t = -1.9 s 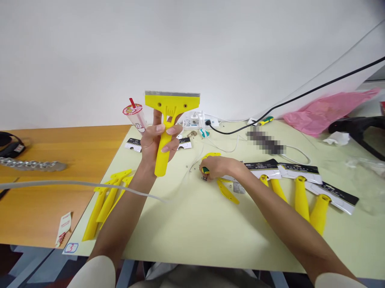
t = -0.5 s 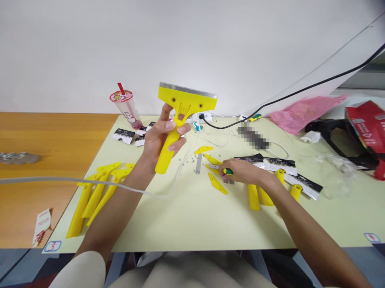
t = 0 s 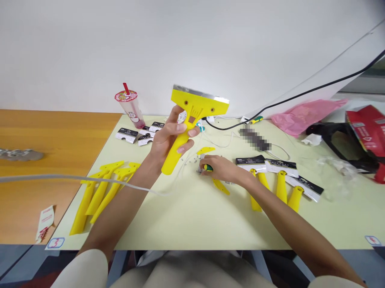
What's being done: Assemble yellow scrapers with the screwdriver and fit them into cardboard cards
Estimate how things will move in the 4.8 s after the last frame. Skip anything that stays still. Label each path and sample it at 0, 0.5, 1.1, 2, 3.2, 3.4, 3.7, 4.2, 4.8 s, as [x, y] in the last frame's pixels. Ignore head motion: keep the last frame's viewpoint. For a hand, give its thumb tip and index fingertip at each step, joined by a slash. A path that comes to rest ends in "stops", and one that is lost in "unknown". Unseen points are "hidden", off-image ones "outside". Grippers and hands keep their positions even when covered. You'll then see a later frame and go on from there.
yellow scraper: [189, 124] [192, 124] [192, 126] [192, 126] [200, 141] [201, 145] [201, 147] [202, 149] [200, 152]
green and yellow screwdriver: [207, 168] [204, 169] [209, 168] [230, 171] [263, 125] [243, 129] [243, 128] [245, 124] [234, 125]
left hand: [182, 112]/[184, 98] [183, 111]/[186, 100] [189, 119]/[189, 104] [189, 123]/[188, 102] [209, 136]/[201, 124] [211, 139]/[203, 127] [213, 141]/[205, 130] [215, 143]/[207, 133] [212, 143]/[207, 134]
right hand: [202, 173]/[202, 172] [203, 173]/[201, 175] [211, 173]/[203, 173] [225, 178]/[224, 177] [234, 117]/[234, 116] [218, 125]/[220, 124] [216, 126]/[218, 127] [216, 126]/[221, 129] [211, 129]/[220, 128]

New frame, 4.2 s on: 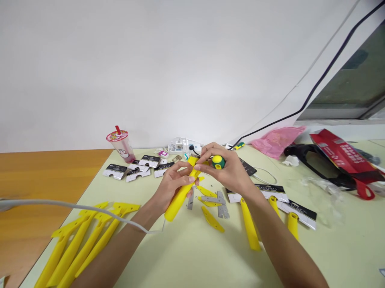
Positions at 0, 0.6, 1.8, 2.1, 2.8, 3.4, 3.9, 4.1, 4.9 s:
green and yellow screwdriver: [218, 162] [214, 159] [220, 150] [220, 150] [218, 152] [211, 150] [214, 151] stops
right hand: [193, 165]/[199, 166] [193, 164]/[203, 162] [213, 154]/[226, 141] [211, 154]/[223, 142] [207, 156]/[210, 142] [206, 156]/[205, 136] [211, 157]/[210, 133] [207, 158]/[211, 141] [206, 158]/[211, 133]

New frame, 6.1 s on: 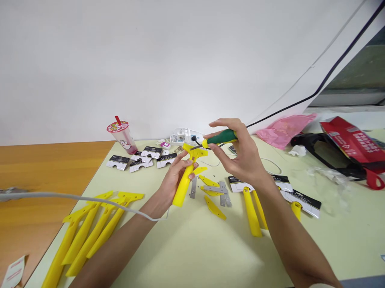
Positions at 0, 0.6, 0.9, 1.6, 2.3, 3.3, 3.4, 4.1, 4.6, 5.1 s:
right hand: [211, 146]/[213, 125] [210, 147]/[213, 131] [209, 151]/[211, 130] [210, 150]/[212, 130] [209, 147]/[218, 127] [210, 152]/[216, 124] [209, 152]/[214, 126] [207, 152]/[212, 126] [203, 150]/[215, 123] [205, 149]/[214, 125]

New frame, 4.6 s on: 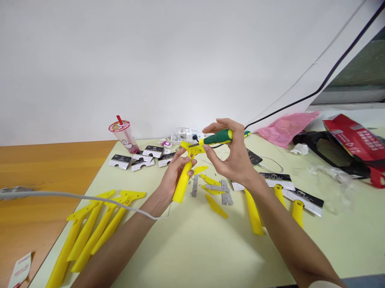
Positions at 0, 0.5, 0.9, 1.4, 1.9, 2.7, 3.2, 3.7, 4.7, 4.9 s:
yellow scraper: [186, 168] [186, 167] [187, 167] [187, 168] [181, 161] [180, 147] [180, 160] [181, 160] [189, 167] [190, 170]
green and yellow screwdriver: [214, 138] [215, 138] [218, 138] [223, 138] [219, 136] [222, 133] [221, 159] [218, 172] [223, 149] [223, 150]
left hand: [192, 158]/[186, 149] [192, 156]/[184, 148] [192, 158]/[185, 148] [195, 159]/[186, 149] [191, 155]/[178, 149] [190, 157]/[184, 146] [181, 154]/[176, 140] [183, 154]/[177, 142] [195, 163]/[187, 150] [199, 165]/[191, 154]
right hand: [205, 148]/[216, 121] [207, 147]/[215, 123] [203, 149]/[218, 124] [205, 146]/[228, 119] [212, 132]/[227, 131] [224, 124]/[229, 134] [217, 168]/[222, 166] [223, 185]/[221, 181] [208, 153]/[210, 154] [210, 154]/[212, 156]

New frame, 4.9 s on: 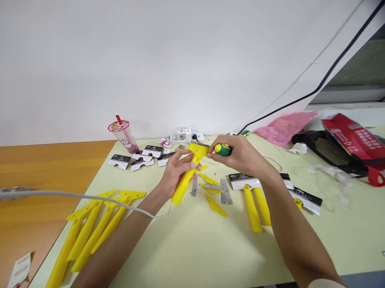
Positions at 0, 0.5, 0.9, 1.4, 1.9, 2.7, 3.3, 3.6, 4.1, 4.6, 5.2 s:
yellow scraper: [189, 170] [191, 170] [190, 170] [190, 170] [192, 170] [189, 170] [185, 167] [184, 166] [184, 166] [183, 165] [181, 162]
green and yellow screwdriver: [222, 150] [223, 149] [223, 147] [231, 131] [228, 131] [223, 133] [219, 137] [220, 135] [222, 136] [221, 137] [219, 137]
left hand: [198, 165]/[191, 153] [200, 168]/[195, 156] [196, 163]/[193, 152] [194, 163]/[190, 153] [196, 163]/[193, 153] [192, 160]/[187, 150] [189, 157]/[183, 149] [189, 157]/[182, 149] [189, 156]/[182, 149] [187, 155]/[179, 146] [186, 153]/[177, 146]
right hand: [209, 154]/[211, 155] [207, 159]/[215, 159] [205, 159]/[220, 156] [221, 131]/[230, 117] [219, 131]/[228, 120] [213, 140]/[219, 118] [212, 144]/[215, 126] [212, 143]/[215, 125] [210, 142]/[218, 125] [211, 139]/[221, 131] [211, 145]/[217, 124]

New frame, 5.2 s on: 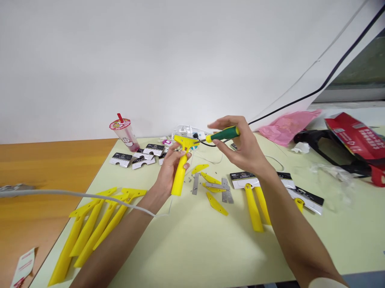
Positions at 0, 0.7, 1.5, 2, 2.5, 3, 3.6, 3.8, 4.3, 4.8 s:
yellow scraper: [182, 161] [185, 161] [192, 175] [138, 184] [141, 191] [138, 199] [134, 199] [134, 200] [139, 200] [108, 167]
green and yellow screwdriver: [221, 135] [227, 136] [209, 149] [174, 155] [155, 147] [161, 137] [158, 146] [153, 141] [175, 153] [197, 177]
black and white cardboard card: [153, 150] [153, 150] [153, 150] [153, 150] [153, 150] [153, 150] [148, 151] [140, 147] [135, 138] [173, 172]
left hand: [187, 152]/[179, 144] [193, 154]/[182, 148] [182, 184]/[194, 186] [148, 197]/[144, 191] [140, 181]/[135, 178] [134, 188]/[132, 186] [130, 188]/[129, 186] [131, 189]/[129, 186] [140, 191]/[134, 184] [106, 156]/[100, 153]
right hand: [212, 144]/[219, 123] [219, 125]/[240, 142] [209, 125]/[219, 153] [173, 154]/[177, 150] [145, 139]/[160, 138] [155, 148]/[162, 141] [154, 155]/[157, 148] [147, 146]/[150, 145] [168, 158]/[156, 150] [203, 181]/[191, 179]

